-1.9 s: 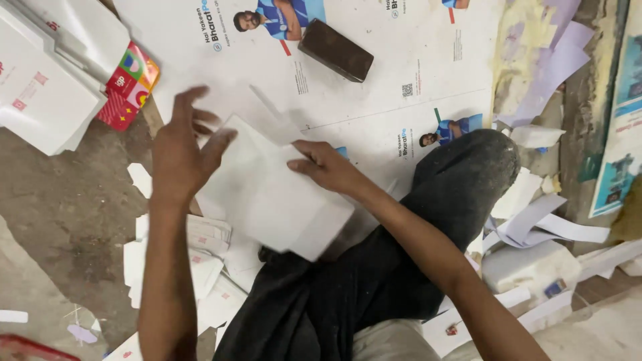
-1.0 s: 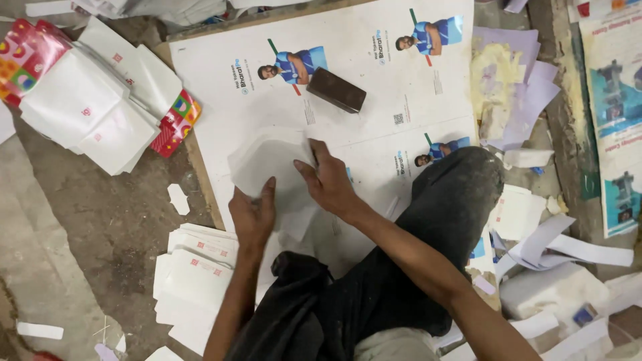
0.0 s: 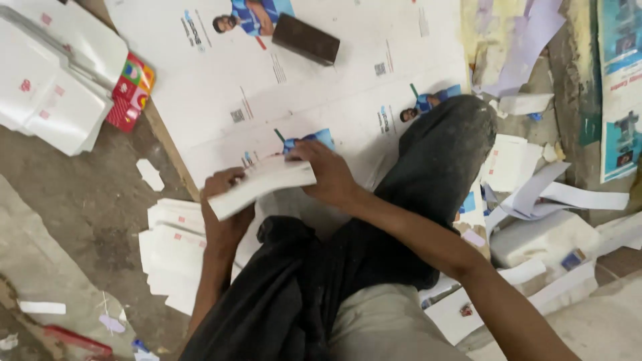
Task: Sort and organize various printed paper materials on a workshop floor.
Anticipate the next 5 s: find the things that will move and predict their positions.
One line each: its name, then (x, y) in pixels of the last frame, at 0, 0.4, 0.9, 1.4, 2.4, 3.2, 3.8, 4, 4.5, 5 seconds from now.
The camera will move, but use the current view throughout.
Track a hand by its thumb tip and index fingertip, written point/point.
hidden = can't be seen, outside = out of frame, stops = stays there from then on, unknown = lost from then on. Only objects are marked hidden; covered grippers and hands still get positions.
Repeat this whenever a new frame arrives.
stack of white envelope blanks: (263, 183) (266, 183) (253, 139) (257, 138) (259, 145) (280, 137) (248, 148) (240, 138) (248, 129) (260, 151)
single white envelope blank with colourful flap: hidden hidden hidden hidden (63, 95) (88, 85) stops
left hand: (255, 192)/(243, 179) (252, 187)/(241, 178) (271, 156)/(256, 151) (268, 152)/(266, 147) (67, 150)/(52, 153) (262, 150)/(255, 129) (273, 175)/(275, 163) (272, 175)/(275, 160) (285, 147)/(291, 133) (294, 155)/(298, 145)
right hand: (300, 186)/(292, 157) (313, 169)/(304, 150) (290, 160)/(287, 147) (291, 161)/(285, 152) (299, 150)/(303, 145) (302, 147)/(308, 142) (288, 190)/(287, 178) (287, 177)/(288, 159) (283, 114)/(290, 112) (319, 188)/(311, 178)

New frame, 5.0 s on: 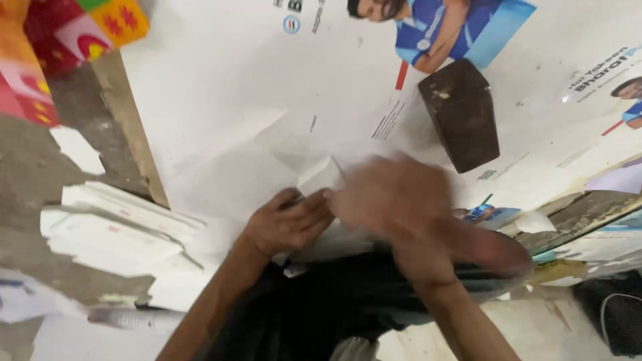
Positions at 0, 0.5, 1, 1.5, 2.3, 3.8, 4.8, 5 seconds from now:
stack of white envelope blanks: (276, 175) (304, 193) (316, 173) (287, 189) (273, 159) (300, 178) (298, 182) (276, 215)
dark rectangular block: (459, 114) (459, 114) (459, 114) (459, 114) (459, 114) (360, 207) (448, 167) (448, 167)
left hand: (319, 217)/(331, 211) (313, 216)/(338, 208) (288, 201)/(330, 169) (288, 200)/(313, 171) (322, 236)/(328, 206) (268, 195)/(325, 169) (257, 189)/(311, 159) (283, 221)/(284, 227)
right hand: (314, 214)/(313, 199) (310, 181)/(331, 179) (319, 221)/(350, 194) (252, 246)/(242, 225) (332, 138)/(331, 134) (344, 222)/(374, 204) (340, 199)/(344, 178) (300, 213)/(321, 189)

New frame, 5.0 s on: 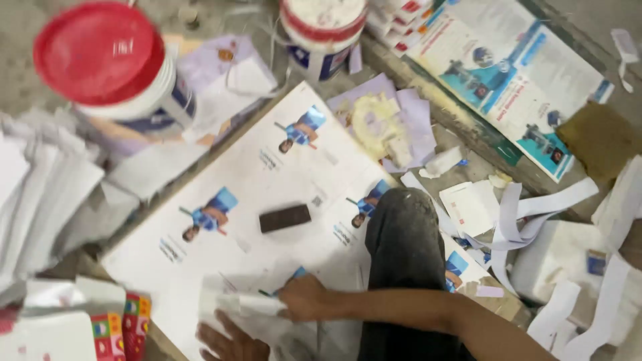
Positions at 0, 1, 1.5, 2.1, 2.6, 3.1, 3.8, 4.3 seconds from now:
stack of white envelope blanks: (251, 316) (259, 279) (247, 300) (255, 308) (249, 308) (261, 294) (258, 298) (253, 310)
dark rectangular block: (285, 218) (285, 218) (279, 212) (256, 263) (260, 271) (296, 265) (292, 262) (248, 269)
left hand: (247, 311)/(223, 300) (288, 299)/(276, 269) (326, 303)/(299, 271) (330, 312)/(313, 291) (313, 315)/(303, 298) (252, 293)/(258, 260) (250, 318)/(262, 268) (283, 344)/(277, 314)
right hand: (283, 312)/(288, 290) (267, 261)/(276, 279) (258, 227)/(255, 200) (245, 278)/(231, 253) (243, 280)/(232, 251) (274, 271)/(272, 245) (279, 275)/(271, 253) (231, 282)/(219, 255)

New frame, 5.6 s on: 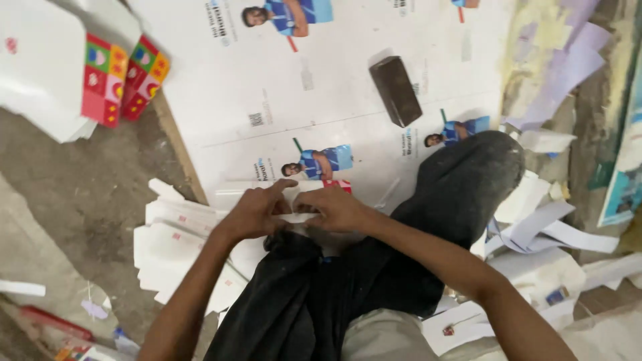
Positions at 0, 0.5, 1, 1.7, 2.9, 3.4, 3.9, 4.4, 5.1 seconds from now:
stack of white envelope blanks: (281, 201) (282, 194) (304, 212) (325, 180) (290, 167) (294, 165) (264, 172) (269, 158) (261, 162)
left hand: (287, 225)/(294, 175) (265, 223)/(243, 206) (278, 220)/(270, 198) (271, 195)/(265, 178) (274, 149)/(285, 104) (284, 173)/(277, 146) (288, 189)/(291, 174) (292, 185)/(296, 164) (301, 166)/(304, 153)
right hand: (305, 223)/(296, 202) (258, 200)/(266, 175) (327, 212)/(325, 190) (323, 202)/(331, 205) (316, 154)/(326, 157) (314, 164)/(324, 157) (303, 200)/(308, 188) (302, 187)/(305, 158) (303, 151)/(300, 142)

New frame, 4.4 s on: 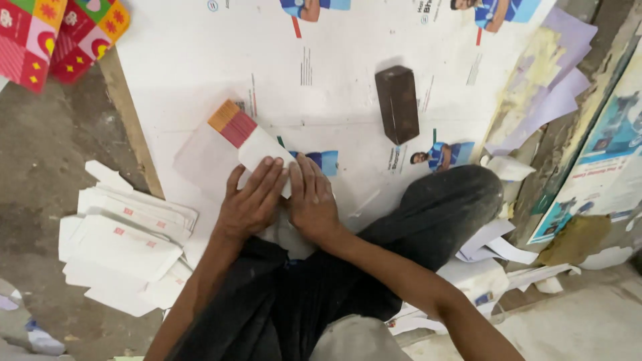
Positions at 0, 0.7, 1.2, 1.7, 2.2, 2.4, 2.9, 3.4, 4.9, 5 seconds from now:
stack of white envelope blanks: (251, 155) (237, 152) (256, 138) (274, 156) (262, 166) (263, 162) (255, 169) (255, 151) (262, 161) (258, 153)
dark rectangular block: (397, 104) (397, 104) (397, 104) (397, 104) (397, 104) (397, 104) (397, 104) (396, 92) (307, 133) (307, 137)
left hand: (273, 189)/(281, 167) (284, 166)/(289, 152) (282, 163)/(292, 148) (259, 162)/(281, 121) (259, 164)/(262, 131) (258, 162)/(263, 130) (302, 209)/(300, 158) (311, 193)/(309, 155) (243, 152)/(268, 112) (239, 159)/(267, 117)
right hand: (284, 193)/(293, 164) (284, 143)/(282, 130) (269, 127)/(281, 122) (279, 159)/(303, 134) (237, 166)/(240, 131) (258, 138)/(250, 135) (305, 159)/(315, 154) (369, 78)/(409, 63) (295, 137)/(314, 99) (289, 140)/(303, 105)

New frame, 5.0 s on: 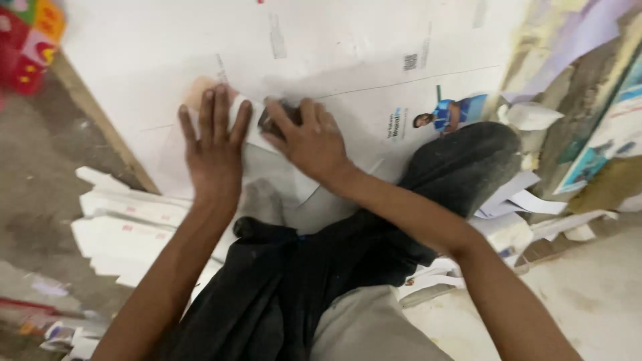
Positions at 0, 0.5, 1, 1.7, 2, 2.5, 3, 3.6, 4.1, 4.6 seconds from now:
stack of white envelope blanks: (241, 145) (244, 160) (247, 154) (249, 149) (254, 138) (238, 149) (239, 137) (232, 140) (230, 152) (245, 150)
dark rectangular block: (287, 122) (298, 102) (339, 50) (339, 50) (339, 50) (339, 50) (333, 35) (263, 65) (259, 103) (307, 115)
left hand: (222, 154)/(243, 104) (200, 167)/(231, 105) (210, 157)/(203, 107) (253, 145)/(251, 103) (275, 158)/(270, 126) (321, 174)/(307, 129) (321, 180)/(303, 131) (321, 184)/(303, 142) (294, 191)/(287, 168) (228, 128)/(251, 88)
right hand: (264, 132)/(274, 89) (279, 109)/(285, 74) (273, 169)/(281, 152) (252, 136)/(239, 122) (293, 92)/(284, 114) (573, 151)/(523, 186) (289, 38)/outside (240, 100)/(249, 42) (235, 116)/(234, 74) (281, 127)/(292, 92)

